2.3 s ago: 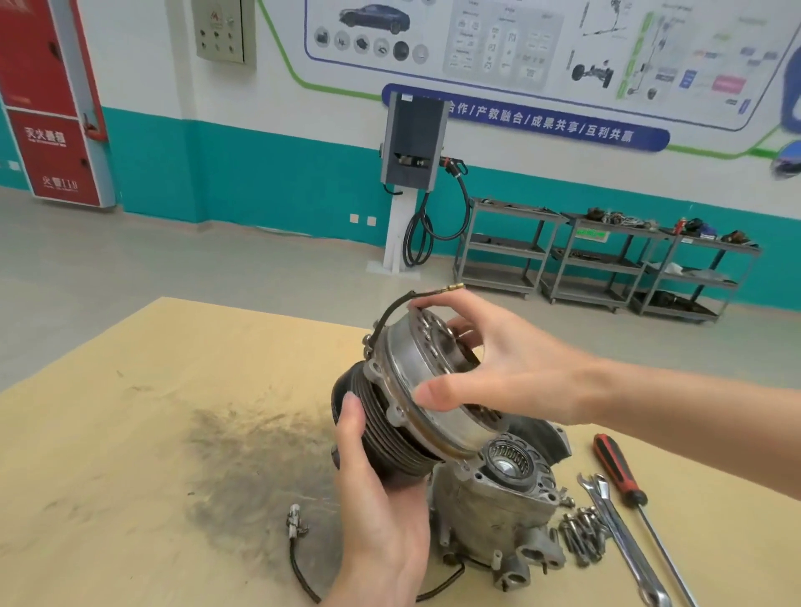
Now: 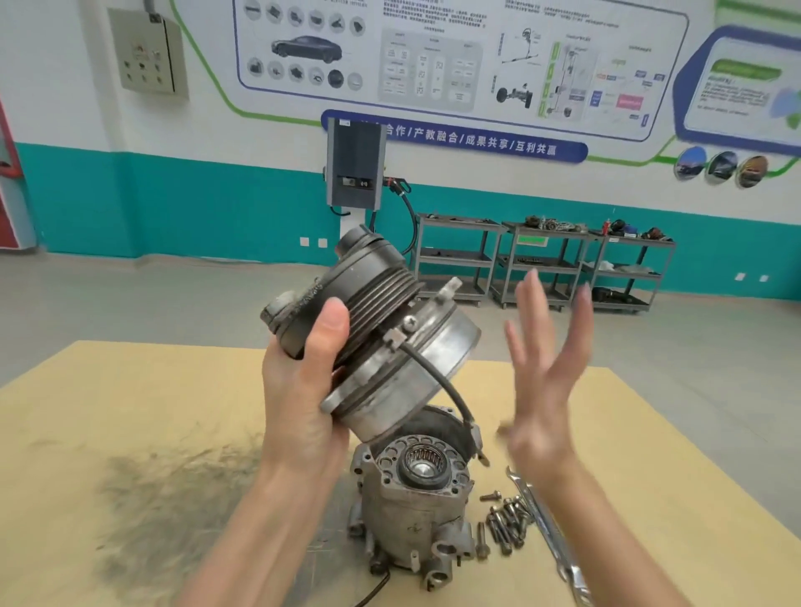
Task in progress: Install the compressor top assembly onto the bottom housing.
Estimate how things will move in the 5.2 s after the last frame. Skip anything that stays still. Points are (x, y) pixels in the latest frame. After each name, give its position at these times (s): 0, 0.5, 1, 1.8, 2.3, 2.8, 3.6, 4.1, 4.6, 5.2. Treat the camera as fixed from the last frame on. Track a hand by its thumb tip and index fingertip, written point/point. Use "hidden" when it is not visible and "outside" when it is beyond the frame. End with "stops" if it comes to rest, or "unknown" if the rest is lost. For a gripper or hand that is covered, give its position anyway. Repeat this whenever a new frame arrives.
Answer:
compressor top assembly with pulley and clutch plate: hidden (411, 318) (424, 389) (431, 403) (428, 406) (425, 409) (424, 414) (429, 412) (427, 409) (427, 406)

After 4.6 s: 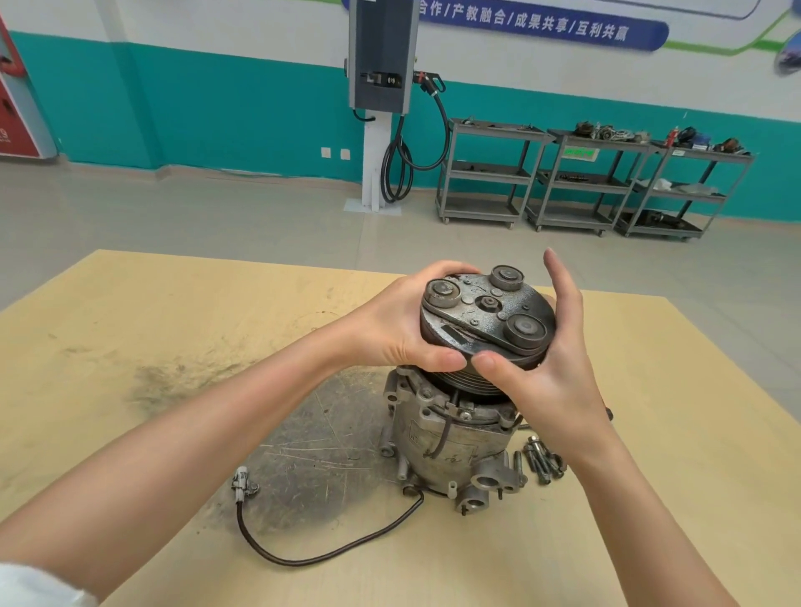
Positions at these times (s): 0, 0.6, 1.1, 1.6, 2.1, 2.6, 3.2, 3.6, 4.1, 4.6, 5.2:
compressor top assembly with pulley and clutch plate: (479, 340) (479, 336) (479, 341) (480, 346) (479, 345) (465, 345) (468, 354) (462, 345) (466, 352) (461, 352) (458, 350)
left hand: (495, 361)/(475, 282) (470, 358)/(468, 279) (468, 368)/(472, 280) (490, 374)/(476, 284) (429, 304)/(429, 249) (358, 304)/(350, 242) (399, 342)/(410, 301) (383, 339)/(396, 302) (390, 342)/(404, 307) (395, 359)/(401, 309) (416, 403)/(410, 315)
right hand: (472, 363)/(539, 253) (473, 341)/(531, 247) (470, 353)/(532, 257) (474, 353)/(526, 265) (479, 361)/(506, 203) (465, 409)/(419, 269) (469, 392)/(420, 293) (476, 380)/(408, 298) (470, 386)/(415, 295) (476, 390)/(413, 303) (451, 383)/(417, 296)

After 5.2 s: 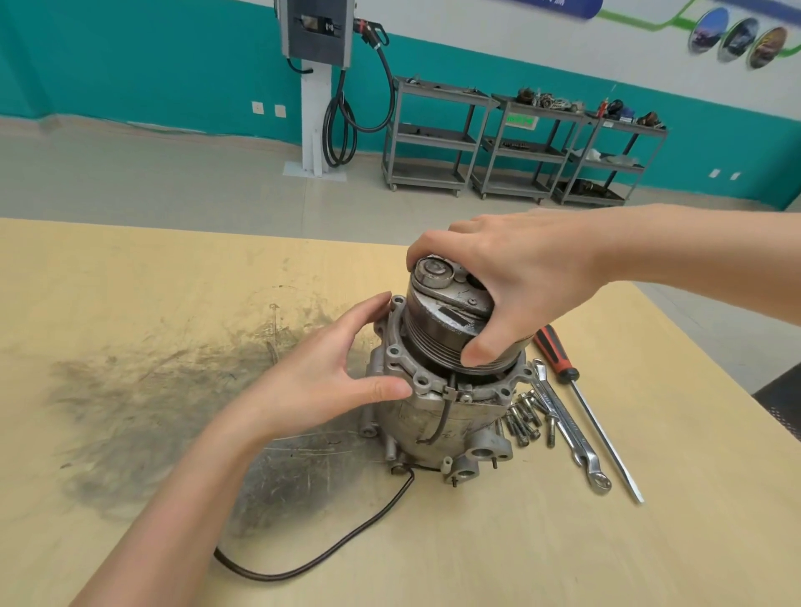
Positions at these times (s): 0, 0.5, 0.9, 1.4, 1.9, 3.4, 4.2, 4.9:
compressor top assembly with pulley and clutch plate: (456, 323) (459, 323) (462, 328) (471, 318) (470, 319) (474, 320) stops
left hand: (420, 384)/(392, 287) (419, 374)/(396, 289) (418, 370)/(399, 290) (416, 365)/(401, 283) (432, 387)/(409, 278) (429, 393)/(412, 305) (430, 360)/(412, 281) (432, 363)/(411, 283)
right hand: (452, 359)/(405, 265) (465, 362)/(405, 267) (476, 365)/(402, 275) (484, 367)/(478, 204) (458, 350)/(501, 241) (473, 354)/(504, 260) (463, 360)/(508, 263) (466, 361)/(515, 270)

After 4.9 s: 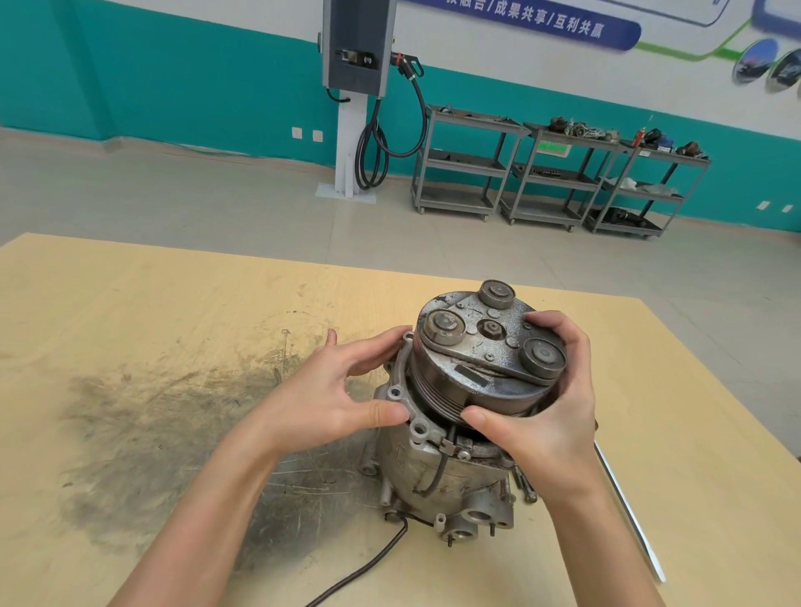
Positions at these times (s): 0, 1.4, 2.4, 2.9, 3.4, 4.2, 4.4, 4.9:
left hand: (422, 418)/(414, 324) (414, 428)/(410, 329) (417, 417)/(409, 332) (417, 416)/(411, 332) (417, 419)/(409, 332) (407, 426)/(410, 336) (409, 425)/(416, 332) (415, 425)/(421, 334)
right hand: (461, 415)/(521, 318) (538, 381)/(545, 322) (523, 360)/(491, 357) (533, 362)/(490, 360) (533, 363)/(491, 362) (531, 367)/(495, 360) (540, 372)/(505, 352) (529, 417)/(508, 357)

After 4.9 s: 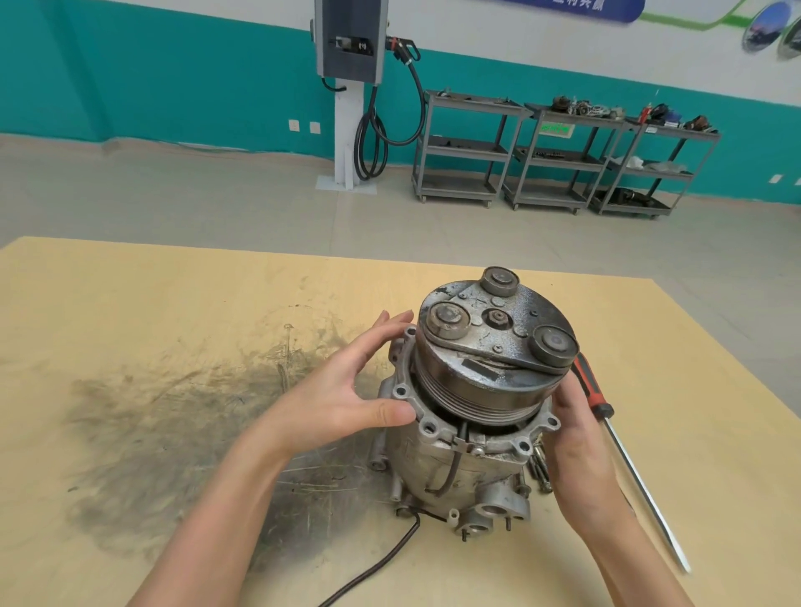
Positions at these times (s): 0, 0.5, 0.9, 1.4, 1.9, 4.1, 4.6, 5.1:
compressor top assembly with pulley and clutch plate: (486, 363) (487, 361) (485, 355) (487, 360) hidden (475, 354) (489, 362) (453, 350)
grey compressor bottom housing with cable: (453, 478) (460, 476) (470, 470) (473, 471) hidden (479, 471) (454, 477) (434, 471)
left hand: (424, 420)/(427, 323) (426, 416)/(432, 323) (419, 412)/(423, 330) (410, 398)/(416, 324) unknown
right hand: (546, 407)/(520, 344) (531, 416)/(519, 344) (526, 424)/(523, 345) (507, 499)/(521, 356) unknown

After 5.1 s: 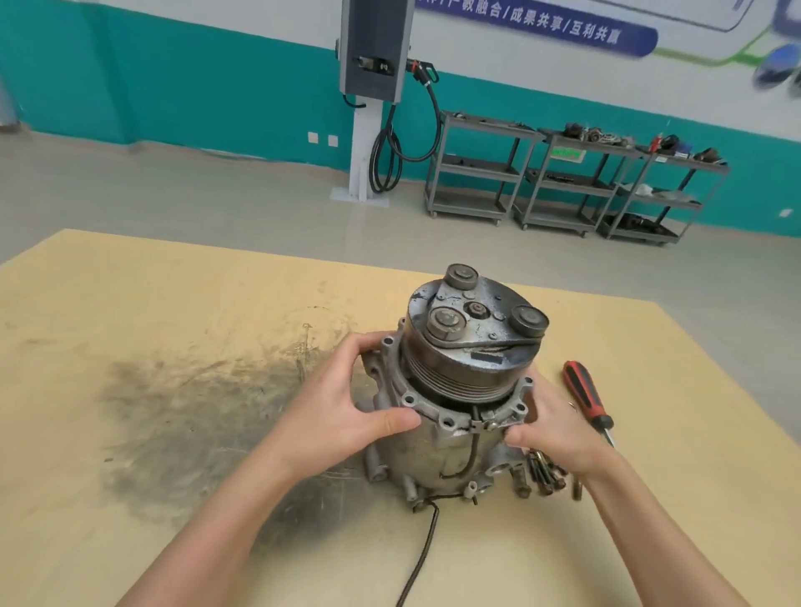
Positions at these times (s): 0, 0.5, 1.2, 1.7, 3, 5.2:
compressor top assembly with pulley and clutch plate: (467, 348) (438, 350) (436, 342) (434, 344) (431, 342) (441, 346)
grey compressor bottom housing with cable: (444, 457) (414, 458) (409, 457) (405, 456) (410, 460) (420, 458)
left hand: (426, 420)/(399, 339) (403, 469)/(332, 334) (320, 343)/(358, 342) (353, 349)/(391, 362) (353, 352)/(392, 353) (356, 391)/(368, 359)
right hand: (481, 416)/(481, 340) (486, 495)/(518, 416) (559, 536)/(551, 526) (499, 454)/(498, 419) (553, 369)/(517, 354) (468, 328)/(461, 339)

